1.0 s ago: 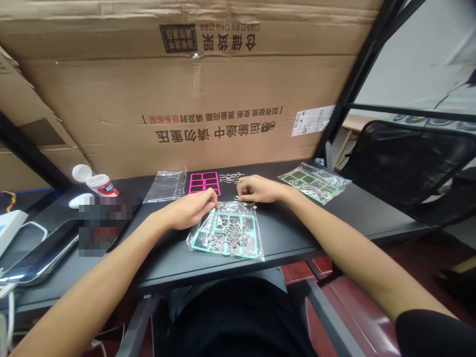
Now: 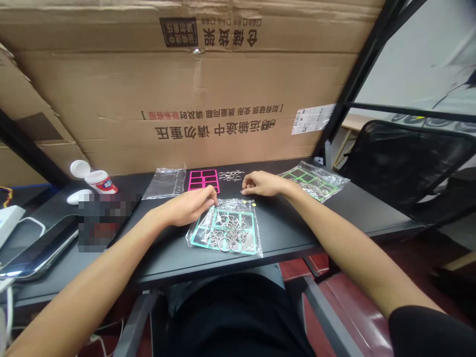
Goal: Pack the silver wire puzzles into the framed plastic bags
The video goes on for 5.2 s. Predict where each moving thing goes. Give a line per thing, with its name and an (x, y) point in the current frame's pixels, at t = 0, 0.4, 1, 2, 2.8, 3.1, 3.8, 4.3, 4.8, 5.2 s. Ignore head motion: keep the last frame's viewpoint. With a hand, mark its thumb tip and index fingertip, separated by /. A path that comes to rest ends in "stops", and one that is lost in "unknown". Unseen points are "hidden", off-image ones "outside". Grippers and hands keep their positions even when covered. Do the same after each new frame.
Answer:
right hand: (242, 195)/(246, 193) (237, 193)/(247, 193) (253, 193)/(249, 191) (252, 194)/(252, 194) (250, 189)/(246, 191) (249, 189)/(246, 190) (240, 190)/(240, 191) (244, 180)/(237, 171) (242, 184)/(241, 184) (236, 187)/(235, 186)

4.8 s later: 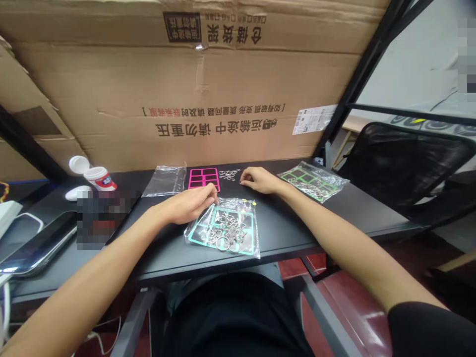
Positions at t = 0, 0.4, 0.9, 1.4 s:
plastic bag with teal frame card: (223, 228) (223, 228) (225, 208) (223, 187)
left hand: (214, 200)/(215, 203) (214, 200)/(215, 203) (209, 187)/(212, 189) (207, 180)/(206, 171)
right hand: (242, 183)/(242, 183) (236, 186)/(235, 185) (238, 192)/(230, 181) (243, 168)/(237, 165)

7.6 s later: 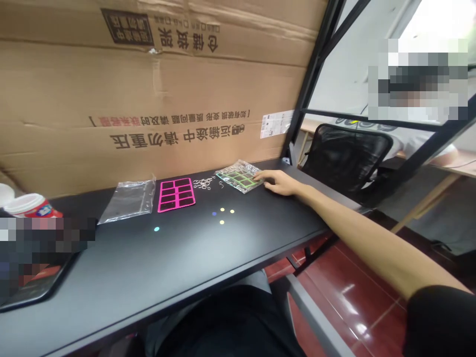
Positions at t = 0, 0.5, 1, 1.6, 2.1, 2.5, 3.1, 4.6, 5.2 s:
pink frame card: (176, 194) (176, 194) (200, 221) (220, 239) (222, 250) (219, 237) (210, 188) (203, 198) (198, 203)
clear plastic bag: (129, 199) (129, 199) (133, 200) (135, 198) (155, 193) (161, 197) (171, 198) (162, 197) (165, 199)
right hand: (264, 185)/(255, 183) (212, 191)/(202, 179) (192, 215)/(200, 208) (213, 228)/(207, 216) (217, 254)/(202, 223) (209, 226)/(205, 209) (213, 179)/(216, 171) (204, 189)/(206, 173) (204, 201)/(199, 182)

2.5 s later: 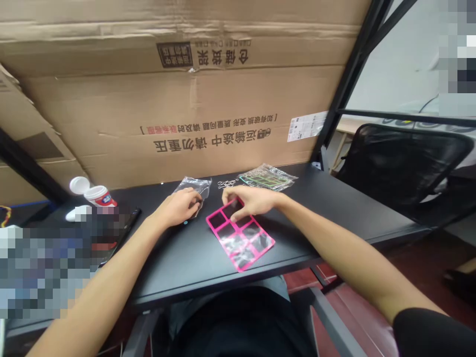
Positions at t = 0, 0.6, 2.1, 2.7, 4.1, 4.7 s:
pink frame card: (240, 235) (233, 188) (226, 197) (222, 201) (225, 202) (220, 201)
clear plastic bag: (193, 192) (201, 194) (193, 193) (196, 194) (210, 190) (217, 204)
left hand: (198, 204)/(201, 202) (200, 200)/(204, 193) (201, 204)/(201, 205) (202, 201)/(202, 202) (213, 203)/(211, 204) (214, 195)/(205, 174)
right hand: (231, 223)/(228, 207) (237, 180)/(239, 172) (228, 189)/(230, 173) (227, 199)/(223, 182) (226, 192)/(228, 187) (226, 190)/(232, 191)

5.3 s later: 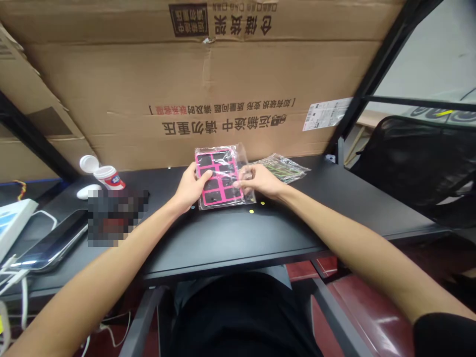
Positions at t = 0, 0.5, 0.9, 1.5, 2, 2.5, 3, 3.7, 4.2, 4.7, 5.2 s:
pink frame card: (219, 178) (218, 188) (226, 212) (218, 222) (220, 219) (220, 220) (223, 221) (225, 212) (224, 214) (228, 209) (227, 217)
clear plastic bag: (222, 177) (223, 188) (228, 211) (221, 221) (223, 217) (223, 218) (226, 220) (226, 211) (226, 212) (229, 207) (229, 215)
silver wire puzzle: hidden hidden hidden (244, 181) (246, 187) (248, 189) (276, 244) (225, 186) hidden hidden hidden
left hand: (212, 171)/(209, 168) (212, 175)/(193, 150) (215, 204)/(236, 196) (222, 202)/(231, 201) (221, 196)/(223, 199) (222, 196)/(222, 199) (222, 198)/(225, 198) (220, 191)/(222, 195) (222, 194)/(223, 197) (223, 190)/(226, 191) (224, 202)/(227, 197)
right hand: (234, 190)/(241, 182) (234, 194)/(232, 180) (246, 177)/(243, 176) (249, 182)/(245, 182) (246, 189)/(246, 189) (253, 192)/(245, 191) (295, 261)/(278, 252) (225, 187)/(222, 189) (234, 176)/(227, 179) (238, 186)/(237, 186) (233, 183)/(234, 179)

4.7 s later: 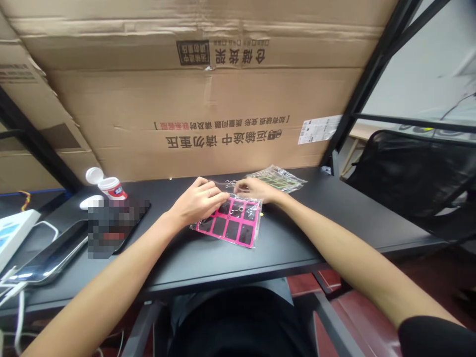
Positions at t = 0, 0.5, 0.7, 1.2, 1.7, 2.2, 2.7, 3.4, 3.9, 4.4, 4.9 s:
pink frame card: (229, 220) (228, 228) (224, 231) (227, 229) (229, 229) (230, 232) (229, 229) (230, 229) stops
clear plastic bag: (230, 218) (229, 226) (226, 229) (229, 228) (231, 227) (232, 230) (231, 227) stops
silver wire puzzle: (235, 189) (232, 193) (227, 204) (226, 206) hidden hidden hidden hidden hidden hidden hidden
silver wire puzzle: hidden hidden hidden hidden hidden hidden hidden hidden (240, 187) (240, 189) (230, 197)
left hand: (224, 201)/(227, 202) (225, 213)/(228, 208) (221, 211)/(224, 209) (222, 205)/(225, 209) stops
right hand: (239, 197)/(237, 197) (233, 194)/(234, 190) (230, 208)/(230, 204) (227, 206)/(226, 204) (242, 188)/(235, 180) (243, 192)/(238, 194) (237, 184)/(238, 188) (239, 193)/(235, 188) (243, 193)/(239, 194) (245, 192)/(240, 195) (234, 201)/(226, 195)

